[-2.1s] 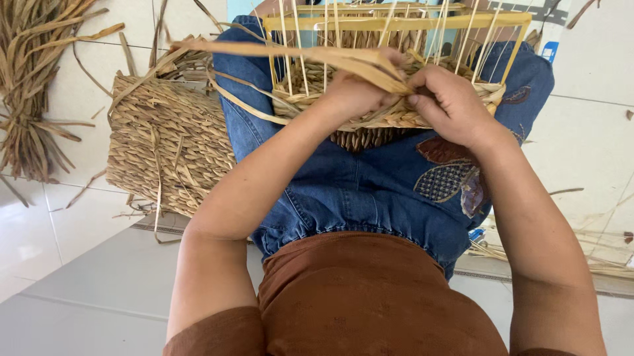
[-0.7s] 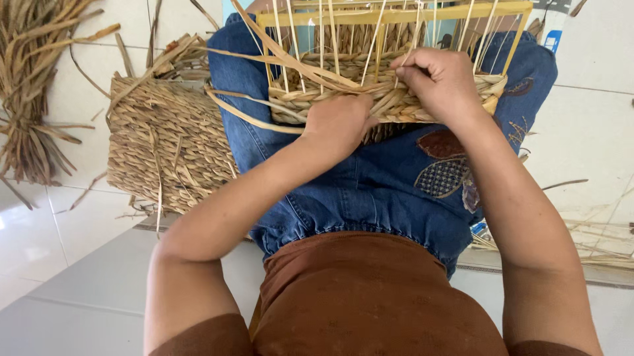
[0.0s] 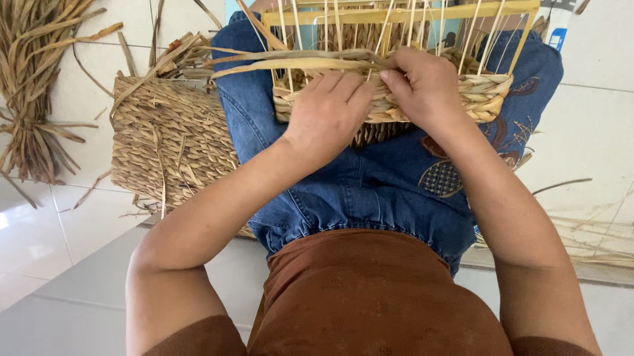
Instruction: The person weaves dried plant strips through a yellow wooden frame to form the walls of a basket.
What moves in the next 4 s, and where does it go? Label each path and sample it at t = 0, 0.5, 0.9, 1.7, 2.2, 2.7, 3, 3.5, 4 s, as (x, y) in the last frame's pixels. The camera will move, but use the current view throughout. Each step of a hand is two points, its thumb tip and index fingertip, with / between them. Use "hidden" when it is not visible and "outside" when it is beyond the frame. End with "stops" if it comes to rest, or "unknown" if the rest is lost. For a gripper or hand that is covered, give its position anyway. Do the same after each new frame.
bunch of dried weaving strips: (322, 61) (339, 46) (385, 31) (358, 120) (336, 109) (310, 107) (326, 105) (350, 88) (338, 86)
left hand: (355, 95)/(362, 78) (354, 171)/(339, 166) (381, 55)/(376, 38) (357, 133)/(362, 119) (317, 122)/(324, 116) (283, 114)/(298, 109) (368, 130)/(360, 113) (329, 85)/(338, 71) (390, 73)/(388, 66)
right hand: (382, 77)/(391, 76) (389, 68)/(397, 72) (396, 59)/(402, 59) (351, 99)/(368, 99) (282, 199)/(274, 163) (314, 160)/(322, 153) (403, 72)/(406, 68) (379, 96)/(384, 82) (394, 100)/(402, 88)

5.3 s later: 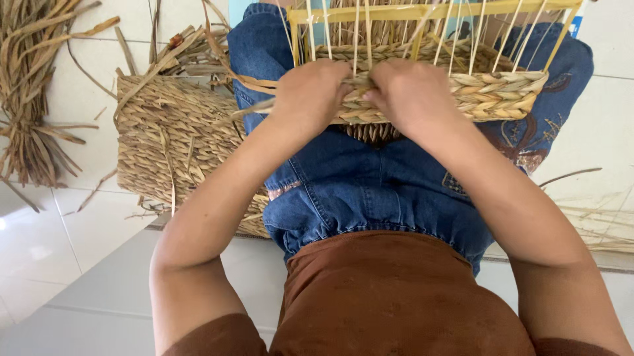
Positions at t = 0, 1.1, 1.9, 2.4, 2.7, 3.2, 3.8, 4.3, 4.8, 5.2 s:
bunch of dried weaving strips: (277, 91) (348, 96) (329, 92) (334, 52) (327, 85) (339, 108) (262, 85) (316, 67) (294, 73) (284, 73)
left hand: (344, 84)/(344, 78) (345, 92)/(343, 83) (321, 90)/(317, 86) (336, 121)/(331, 118) (353, 82)/(347, 71) (331, 94)/(327, 92) (316, 91)/(320, 87) (325, 109)/(322, 100) (309, 72)/(329, 93) (304, 89)/(304, 72)
right hand: (369, 91)/(385, 75) (373, 92)/(371, 89) (351, 98)/(360, 92) (362, 87)/(368, 82) (365, 96)/(368, 87) (354, 94)/(352, 89) (352, 78)/(360, 66) (340, 80)/(352, 81) (339, 79)/(346, 72) (340, 85)/(342, 83)

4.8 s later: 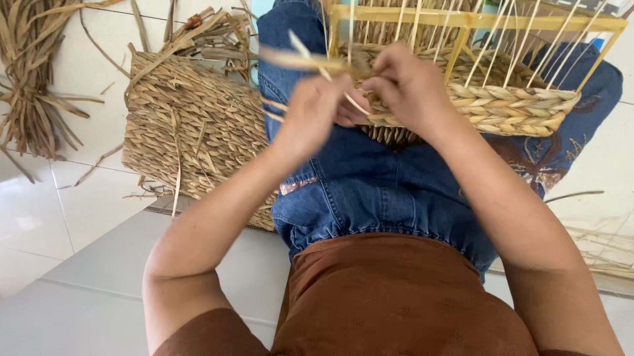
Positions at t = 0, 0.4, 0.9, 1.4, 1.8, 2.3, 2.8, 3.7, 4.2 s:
partly woven basket with yellow frame: (461, 75) (463, 72) (475, 69) (477, 67) (480, 69) (481, 73) (483, 77) (470, 71) (440, 79)
bunch of dried weaving strips: (327, 67) (317, 67) (341, 56) (330, 83) (328, 106) (341, 100) (309, 96) (359, 89) (345, 99)
left hand: (344, 68)/(360, 92) (334, 84)/(338, 67) (385, 72)/(386, 41) (329, 84)/(324, 75) (248, 92)/(254, 103) (375, 129)/(371, 120) (354, 93)/(356, 87) (357, 86)/(365, 78) (223, 99)/(221, 97)
right hand: (371, 78)/(379, 72) (371, 85)/(373, 83) (391, 85)/(398, 80) (389, 86)/(393, 81) (393, 78)/(393, 75) (396, 83)/(398, 81) (395, 79)/(401, 75) (376, 87)/(377, 81) (396, 80)/(392, 77)

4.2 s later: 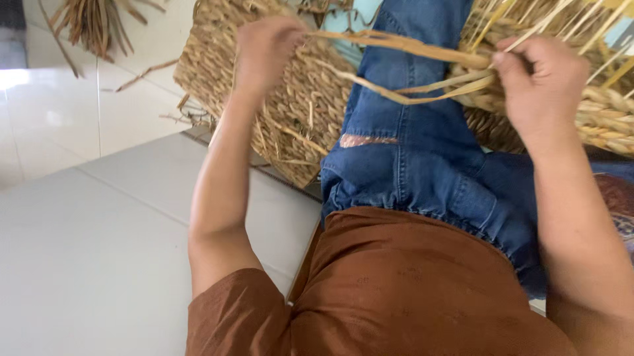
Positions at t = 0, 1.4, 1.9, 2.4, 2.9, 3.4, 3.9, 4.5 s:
partly woven basket with yellow frame: (565, 69) (542, 45) (608, 63) (625, 60) (627, 69) (624, 74) (614, 76) (628, 78)
bunch of dried weaving strips: (436, 69) (456, 56) (452, 52) (458, 53) (438, 55) (426, 49) (417, 40) (450, 45)
thin dried plant strip: (272, 124) (257, 78) (392, 79) (419, 86) (402, 72) (400, 75) hidden hidden
left hand: (299, 38)/(298, 35) (251, 78)/(244, 71) (383, 81)/(393, 66) (434, 100)/(469, 61) (478, 76)/(481, 64) (479, 66)/(481, 60) (454, 66)/(457, 55) (438, 28)/outside
right hand: (507, 60)/(504, 54) (515, 75)/(514, 75) (483, 72)/(486, 45) (493, 75)/(485, 62) (522, 68)/(522, 60) (501, 78)/(503, 76) (509, 53)/(516, 54) (480, 49)/(490, 49)

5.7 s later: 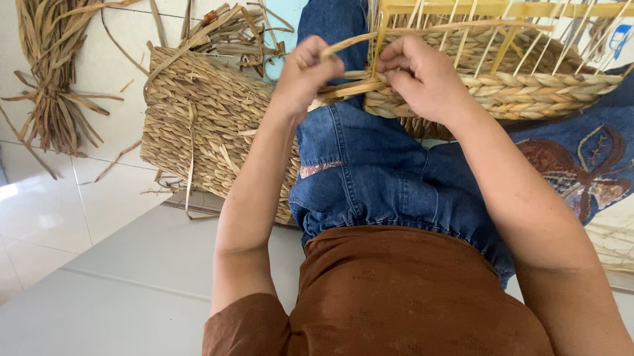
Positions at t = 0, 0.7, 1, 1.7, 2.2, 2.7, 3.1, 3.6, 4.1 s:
partly woven basket with yellow frame: (495, 61) (491, 61) (493, 61) (503, 64) (511, 71) (499, 122) (470, 87) (458, 97) (462, 93)
bunch of dried weaving strips: (347, 84) (346, 84) (343, 79) (337, 69) (538, 43) (484, 107) (479, 87) (477, 98) (489, 127)
left hand: (329, 57)/(323, 59) (356, 100)/(352, 88) (355, 96)/(354, 95) (336, 76)/(324, 64) (373, 90)/(373, 71) (390, 130)/(383, 95) (413, 135)/(410, 105) (510, 133)/(519, 147) (487, 133)/(489, 131)
right hand: (393, 73)/(388, 58) (392, 75)/(381, 67) (394, 76)/(383, 67) (364, 76)/(372, 69) (554, 100)/(573, 97) (575, 161)/(584, 164) (535, 127)/(550, 133) (539, 137)/(549, 126) (561, 114)/(555, 109)

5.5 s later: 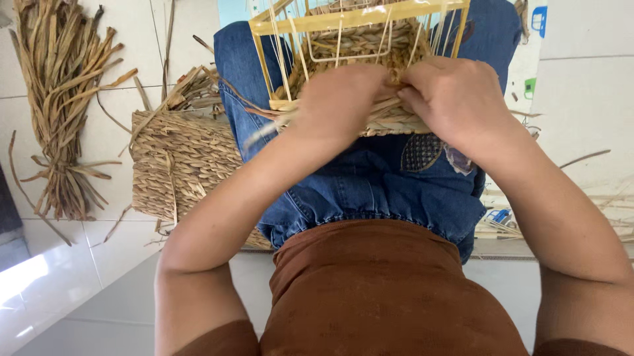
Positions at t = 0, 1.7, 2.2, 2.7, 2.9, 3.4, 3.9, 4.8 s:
partly woven basket with yellow frame: (362, 69) hidden hidden (405, 56) (396, 54) (349, 74) (370, 73) (381, 71)
bunch of dried weaving strips: (342, 107) hidden hidden (417, 126) (411, 123) (364, 147) (345, 141) (390, 115)
long pale dried plant strip: (173, 198) (173, 198) (173, 198) (170, 211) (192, 181) (278, 168) (247, 174) (289, 142)
left hand: (372, 80)/(378, 69) (144, 190)/(145, 193) (199, 181)/(199, 186) (181, 172)/(177, 172) (200, 158)/(198, 161) (277, 166)/(273, 154) (344, 150)/(340, 127) (407, 105)/(407, 91)

